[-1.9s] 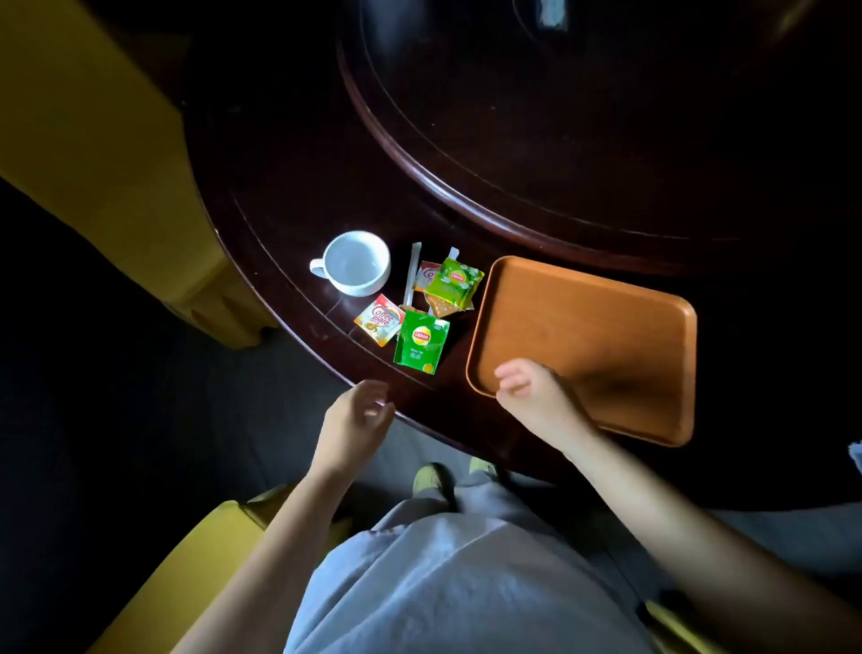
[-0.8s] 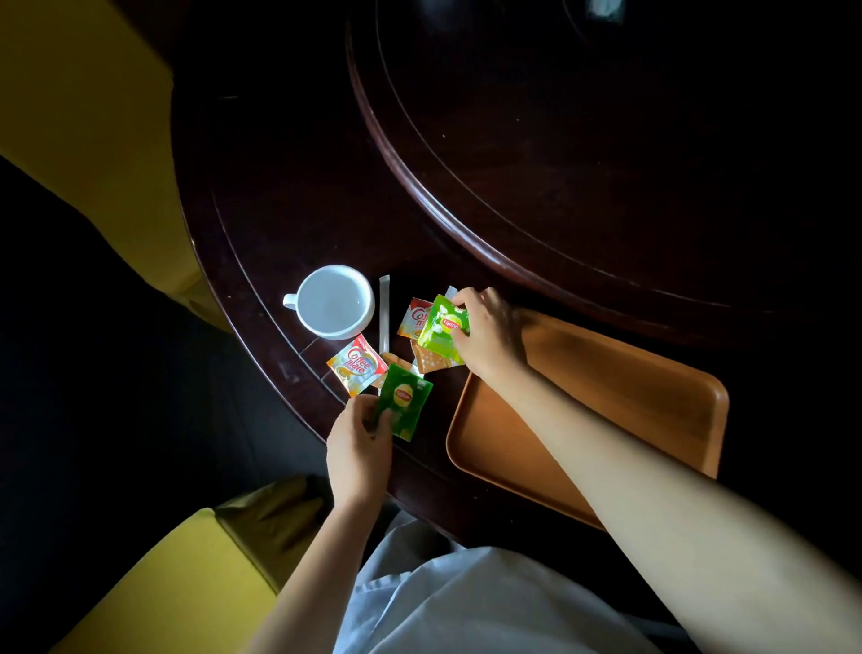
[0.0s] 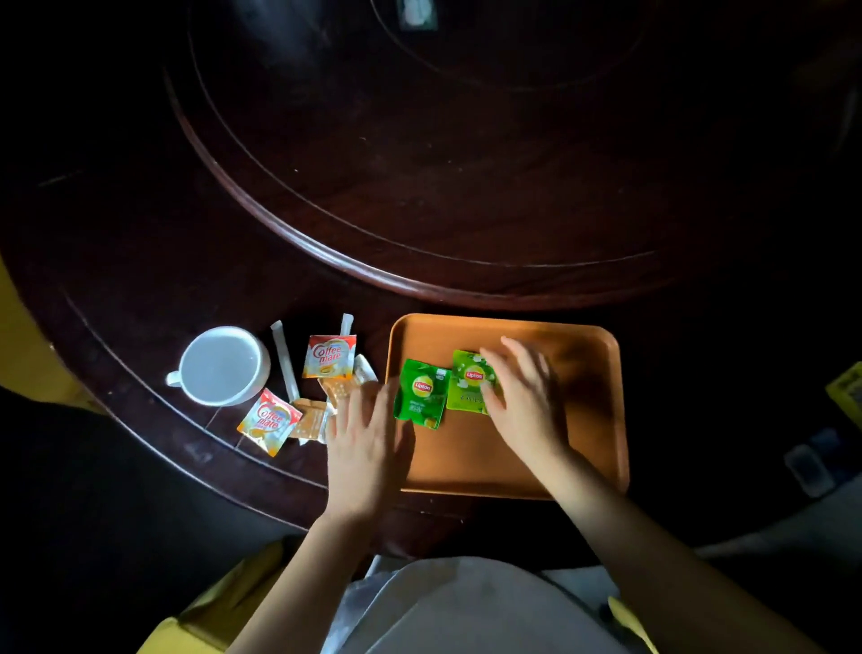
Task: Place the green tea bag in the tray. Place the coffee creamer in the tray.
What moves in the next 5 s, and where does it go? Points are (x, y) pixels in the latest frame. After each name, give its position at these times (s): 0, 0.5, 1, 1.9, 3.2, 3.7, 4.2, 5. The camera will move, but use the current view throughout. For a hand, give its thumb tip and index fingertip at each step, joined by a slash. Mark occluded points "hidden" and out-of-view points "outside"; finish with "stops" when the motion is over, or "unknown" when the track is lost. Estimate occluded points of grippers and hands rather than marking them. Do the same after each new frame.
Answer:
dark green Lipton tea bag: (423, 392) (424, 368) (425, 349) stops
light green Lipton tea bag: (473, 382) (477, 370) (479, 356) stops
Coffee-mate creamer packet: (269, 422) (269, 422) (269, 422) (271, 414) (413, 423) (435, 425) (421, 413) (420, 407)
Coffee-mate creamer packet: (329, 357) (329, 357) (329, 357) (329, 357) (480, 420) (484, 420) (482, 413) (476, 413)
left hand: (406, 421)/(391, 382) (427, 448)/(428, 402) (443, 397)/(435, 359) (294, 434)/(289, 420) (387, 421)/(388, 418) (429, 485)/(434, 447) (424, 484)/(426, 438) (426, 484)/(425, 435)
right hand: (488, 387)/(488, 354) (481, 404)/(477, 368) (483, 390)/(480, 356) (385, 372)/(375, 343) (490, 414)/(477, 400) (492, 454)/(479, 424) (487, 454)/(474, 429) (485, 449)/(470, 427)

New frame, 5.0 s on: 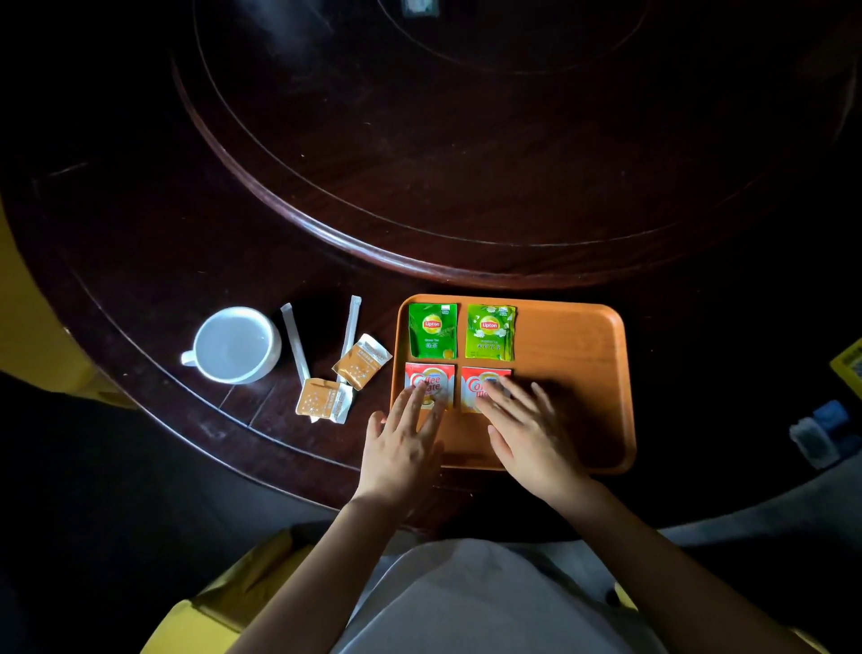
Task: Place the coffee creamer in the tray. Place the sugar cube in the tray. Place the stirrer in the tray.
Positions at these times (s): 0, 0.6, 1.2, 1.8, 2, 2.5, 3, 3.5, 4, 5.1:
brown and white sugar packet: (325, 401) (325, 399) (321, 412) (424, 436) (431, 442) (426, 433) stops
brown and white sugar packet: (361, 361) (361, 361) (358, 369) (488, 435) (489, 442) (489, 440) (486, 442) hidden hidden hidden
white paper-wrapped stirrer: (349, 336) (349, 336) (349, 336) (349, 336) (349, 336) (349, 336) (349, 336) (349, 336) (349, 336) (322, 341)
left hand: (435, 460)/(434, 413) (326, 405)/(300, 384) (312, 413)/(298, 405) (409, 432)/(406, 428) (412, 431)/(404, 429) (441, 489)/(440, 444) (440, 497)/(440, 453) (382, 451)/(379, 423) (307, 383)/(291, 382) (300, 398)/(305, 397)
right hand: (494, 424)/(478, 404) (390, 372)/(394, 342) (375, 357)/(365, 353) (505, 431)/(499, 433) (511, 434)/(501, 431) (499, 471)/(484, 442) (492, 486)/(481, 449) (470, 435)/(461, 411) (355, 404)/(342, 385) (353, 359)/(355, 358)

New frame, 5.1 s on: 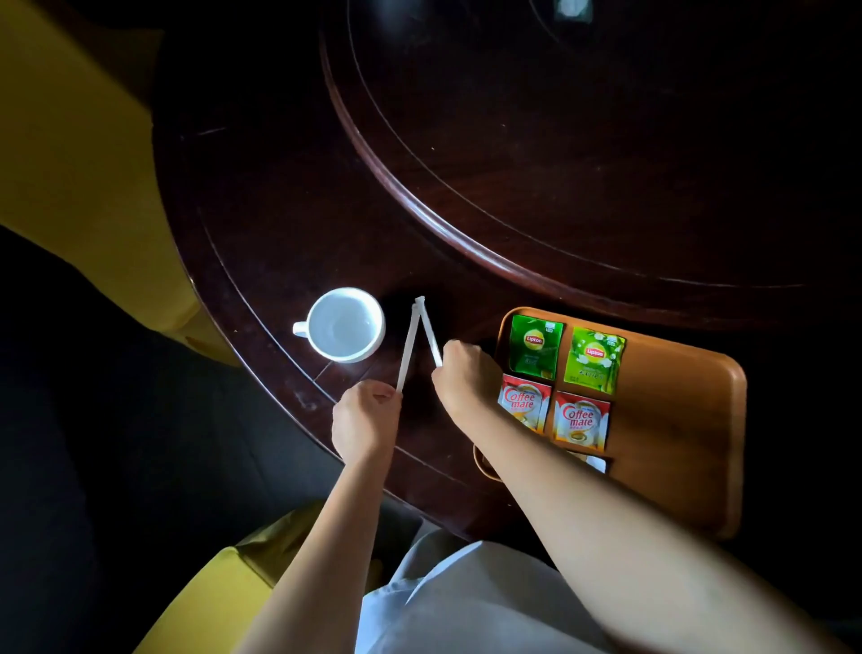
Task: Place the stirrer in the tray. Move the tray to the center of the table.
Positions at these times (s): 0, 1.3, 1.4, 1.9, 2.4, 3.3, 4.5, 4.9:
white paper-wrapped stirrer: (408, 348) (630, 416) (633, 417) (629, 416) (619, 413) (686, 203) stops
white paper-wrapped stirrer: (431, 337) (692, 438) (689, 440) (693, 440) (680, 436) (728, 212) stops
orange-brown rectangular tray: (613, 418) (613, 418) (613, 418) (613, 418) (613, 418) (613, 418) (615, 365) (661, 250)
left hand: (394, 388)/(398, 387) (645, 458)/(649, 458) (648, 454)/(653, 456) (653, 473)/(663, 430) (658, 477)/(674, 410) (494, 404)/(471, 376) (466, 339)/(473, 319) (520, 223)/(519, 207)
right hand: (449, 360)/(450, 359) (700, 457)/(696, 437) (694, 454)/(693, 438) (706, 476)/(706, 443) (686, 497)/(691, 444) (727, 447)/(747, 431) (763, 401)/(766, 380) (809, 283)/(810, 264)

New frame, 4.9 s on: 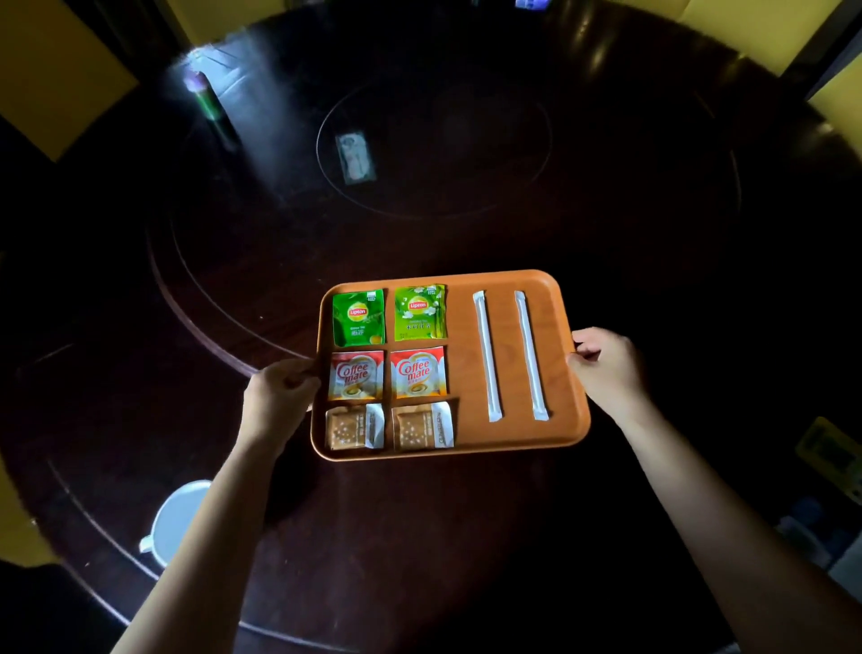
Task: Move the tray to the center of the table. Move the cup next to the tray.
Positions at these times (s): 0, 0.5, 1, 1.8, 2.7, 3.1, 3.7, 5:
orange-brown rectangular tray: (447, 364) (459, 317) (451, 312) stops
white cup with handle: (182, 521) (182, 521) (182, 521) (182, 521) (182, 521) (200, 518) (207, 515) (307, 310)
left hand: (319, 382)/(322, 363) (349, 329)/(355, 317) (348, 324)/(351, 314) (340, 325)/(338, 318) (262, 566)/(234, 528) (221, 556)/(143, 514) (166, 554)/(174, 549) (265, 316)/(267, 319)
right hand: (569, 354)/(567, 337) (559, 307)/(557, 295) (548, 300)/(548, 288) (554, 301)/(562, 291) (393, 493)/(385, 451) (393, 494)/(383, 451) (391, 492)/(374, 444) (390, 497)/(371, 445)

